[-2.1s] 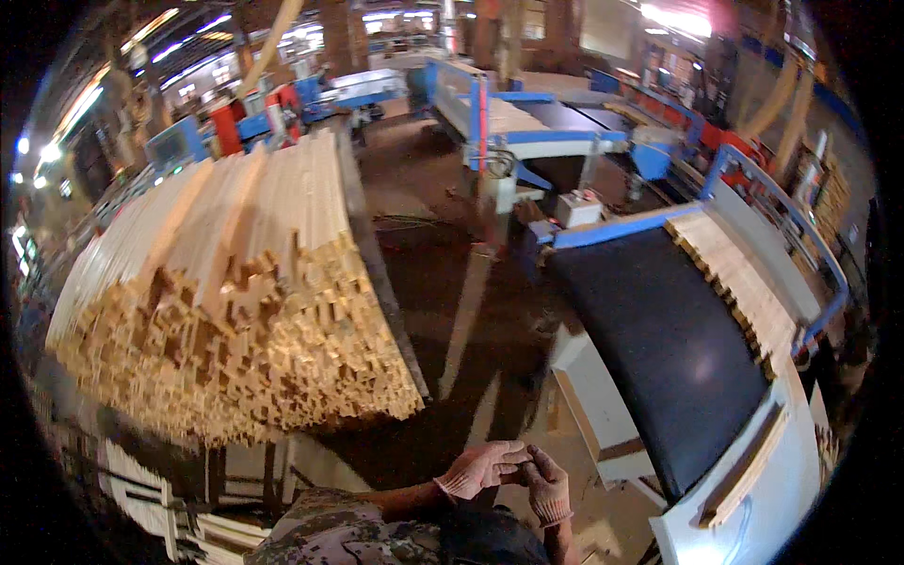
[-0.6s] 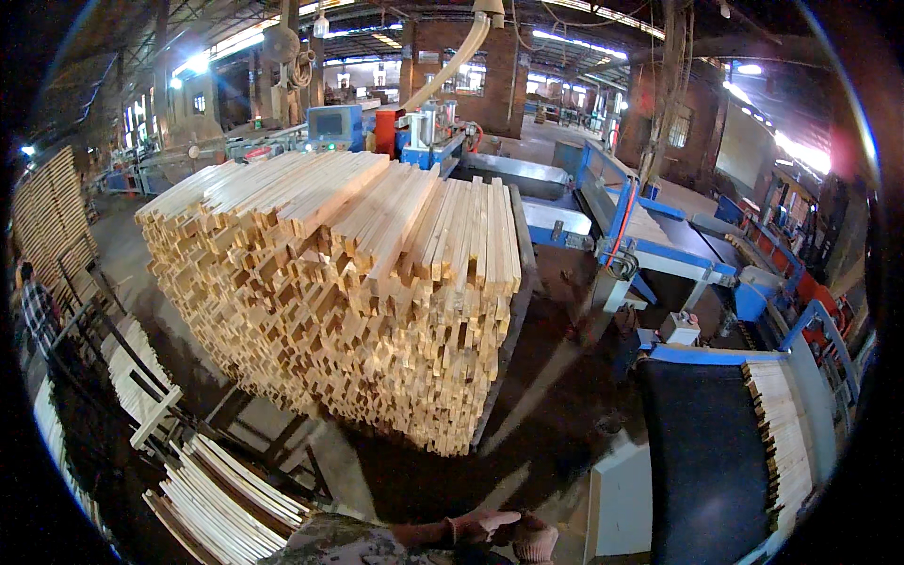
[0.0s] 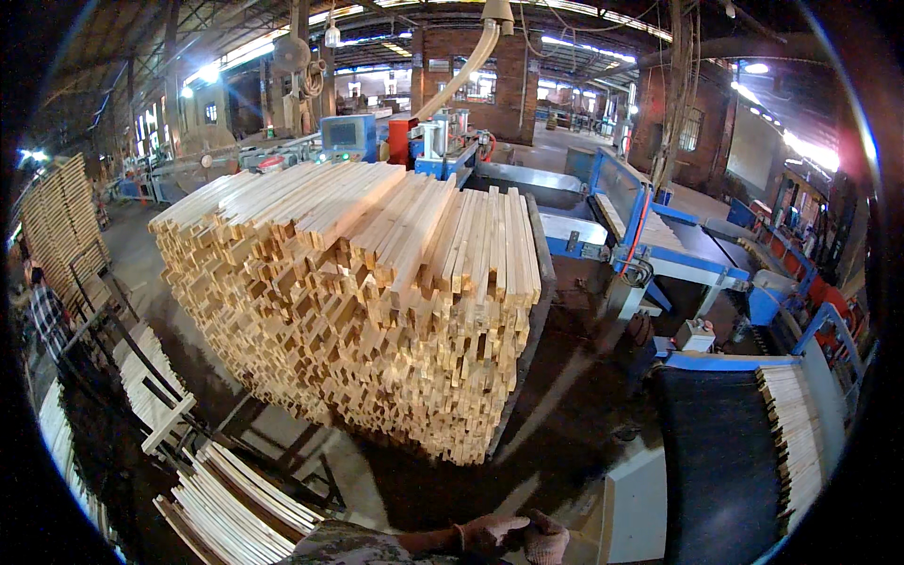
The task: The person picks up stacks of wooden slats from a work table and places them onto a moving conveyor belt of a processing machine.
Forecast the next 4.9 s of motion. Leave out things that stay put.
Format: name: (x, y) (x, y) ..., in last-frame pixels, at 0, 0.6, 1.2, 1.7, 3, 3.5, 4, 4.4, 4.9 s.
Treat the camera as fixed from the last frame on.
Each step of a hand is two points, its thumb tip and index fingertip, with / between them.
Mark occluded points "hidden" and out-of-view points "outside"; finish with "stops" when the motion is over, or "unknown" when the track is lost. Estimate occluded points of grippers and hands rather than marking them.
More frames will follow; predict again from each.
left hand: (515, 528)/(525, 523) (514, 529)/(524, 521) (520, 533)/(528, 527) (558, 531)/(570, 525) (549, 551)/(548, 548) outside unknown
right hand: (528, 527)/(533, 514) (541, 520)/(539, 512) (539, 528)/(542, 509) (557, 517)/(557, 518) (584, 539)/(563, 536) outside outside outside outside

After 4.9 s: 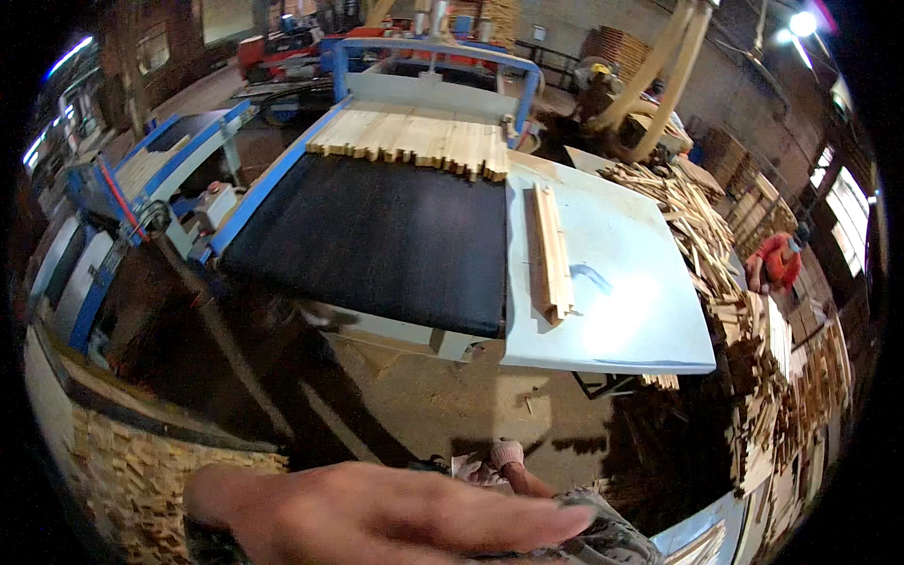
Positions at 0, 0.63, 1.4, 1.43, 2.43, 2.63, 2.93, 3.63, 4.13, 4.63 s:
left hand: outside/(611, 545) (570, 559)/(708, 438) outside/(709, 493) outside/(711, 506) (346, 435)/(344, 428) (347, 506)/(349, 511) (343, 529)/(346, 535) (347, 538)/(353, 543) (357, 550)/(364, 555) (350, 471)/(351, 470)
right hand: (492, 445)/(496, 445) (501, 447)/(502, 443) (500, 444)/(499, 437) (500, 444)/(499, 438) (506, 455)/(508, 451) (506, 448)/(508, 445) (501, 443)/(506, 438) (465, 426)/(463, 416) (449, 420)/(445, 410) (396, 401)/(395, 408)

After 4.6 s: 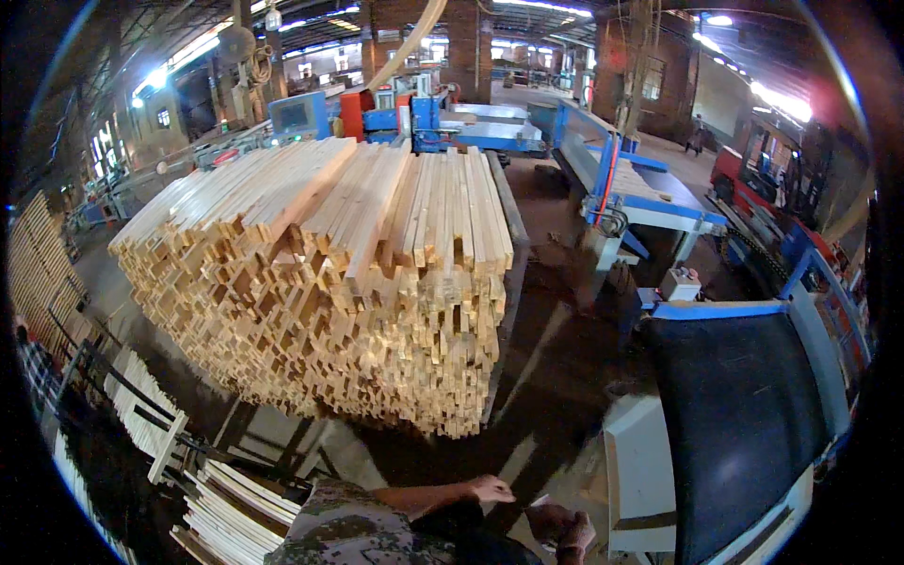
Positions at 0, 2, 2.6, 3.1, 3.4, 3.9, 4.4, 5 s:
left hand: (507, 501)/(502, 499) (670, 563)/outside outside (605, 506)/(610, 501) (561, 523)/(568, 505) (559, 505)/(548, 497) (562, 504)/(569, 496) (601, 493)/(600, 474)
right hand: (581, 514)/(572, 516) (571, 560)/(567, 562) (568, 546)/(570, 541) (585, 508)/(582, 507) (597, 500)/(590, 501) (603, 503)/(590, 501) (603, 511)/(597, 507) (574, 499)/(587, 478)

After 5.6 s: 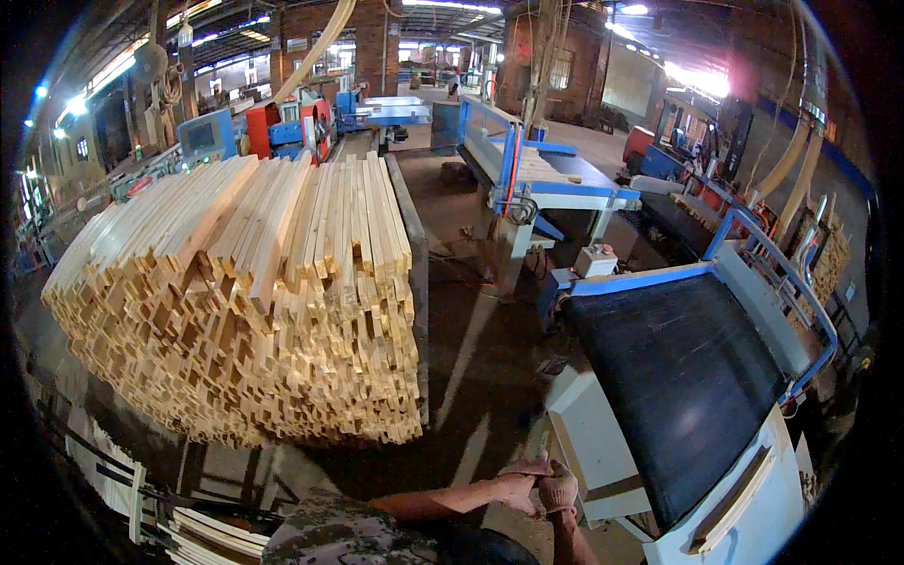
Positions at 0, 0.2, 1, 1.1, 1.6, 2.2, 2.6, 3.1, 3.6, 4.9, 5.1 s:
small stack of wooden slats: (734, 501) (734, 501) (734, 501) (734, 501) (734, 501) (734, 501) (734, 501) (737, 486) (704, 391) (656, 295) (656, 295)
left hand: (534, 509)/(545, 471) (532, 493)/(547, 463) (520, 408)/(545, 398) (525, 390)/(555, 384) (553, 368)/(594, 384) (544, 462)/(523, 471) (539, 481)/(546, 472) (459, 465)/(448, 463) (474, 437)/(465, 444) (515, 404)/(506, 406) (524, 431)/(516, 431)
right hand: (537, 470)/(544, 457) (519, 475)/(532, 454) (517, 464)/(529, 456) (515, 455)/(525, 451) (493, 470)/(497, 462) (475, 476)/(477, 479) (537, 492)/(537, 495) (715, 506)/(728, 508) (671, 420)/(689, 420) (517, 489)/(515, 494) (457, 557)/(453, 556)

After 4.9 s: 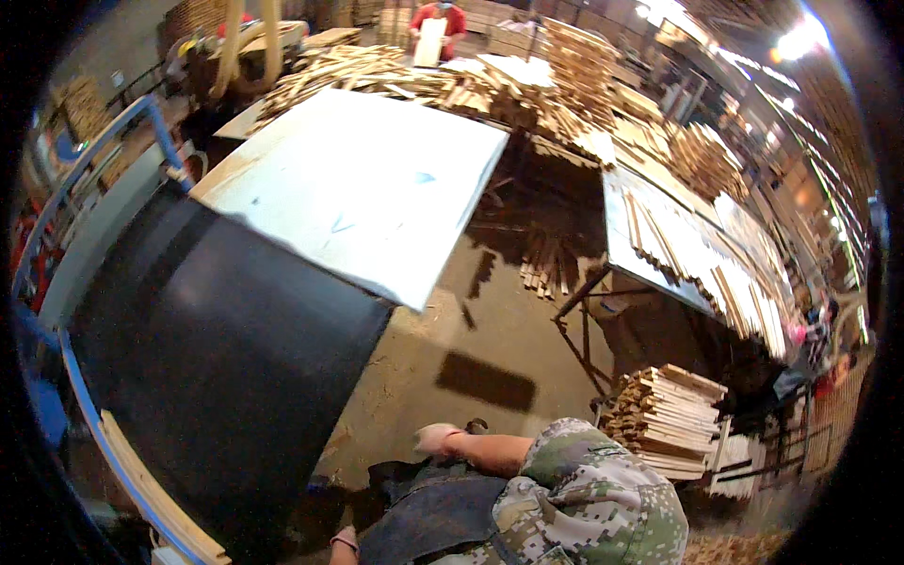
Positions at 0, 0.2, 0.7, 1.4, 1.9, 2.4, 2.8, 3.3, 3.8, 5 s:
left hand: (339, 514)/(345, 517) (351, 486)/(355, 490) (417, 414)/(410, 425) (505, 307)/(492, 318) (602, 265)/(596, 273) (662, 275)/(658, 282) (663, 275)/(656, 284) (668, 274)/(656, 278) (661, 276)/(651, 283) (648, 246)/(647, 251)
right hand: (427, 458)/(426, 452) (503, 422)/(502, 424) (557, 407)/(557, 411) (597, 374)/(595, 378) (647, 303)/(648, 308) (673, 286)/(676, 288) (676, 284)/(674, 277) (674, 274)/(671, 276) (673, 264)/(670, 269) (654, 249)/(651, 254)

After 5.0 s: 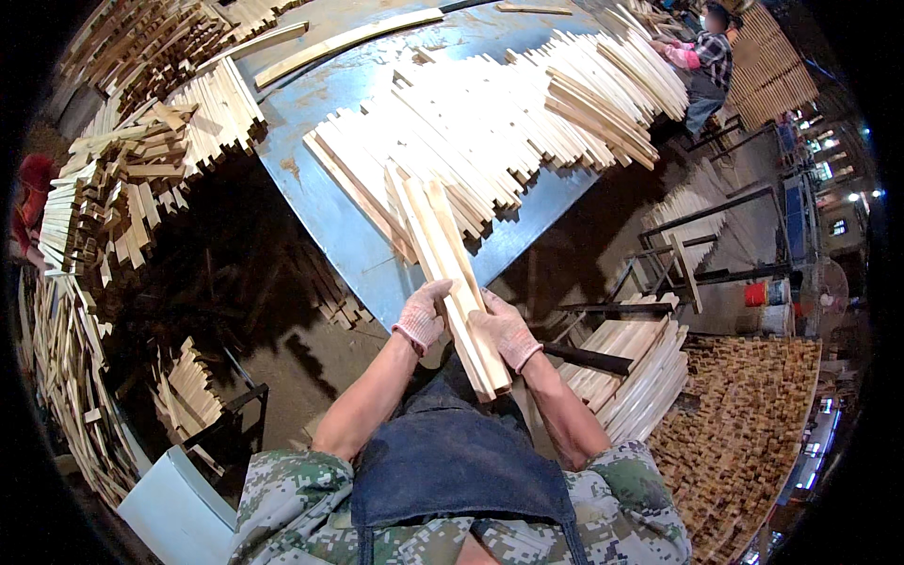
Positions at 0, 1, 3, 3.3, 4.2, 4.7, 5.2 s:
bundle of long pale wooden slats: (451, 280) (467, 320) (601, 373) (630, 374) (664, 395) (664, 399) (655, 398)
left hand: (450, 279)/(454, 280) (458, 304)/(466, 308) (607, 369)/(601, 363) (639, 367)/(633, 365) (670, 389)/(665, 393) (672, 395)/(668, 395) (658, 398)/(651, 400)
right hand: (472, 311)/(468, 295) (491, 335)/(469, 336) (611, 410)/(597, 393) (630, 410)/(628, 391) (657, 425)/(662, 406) (654, 433)/(646, 415) (634, 440)/(645, 426)

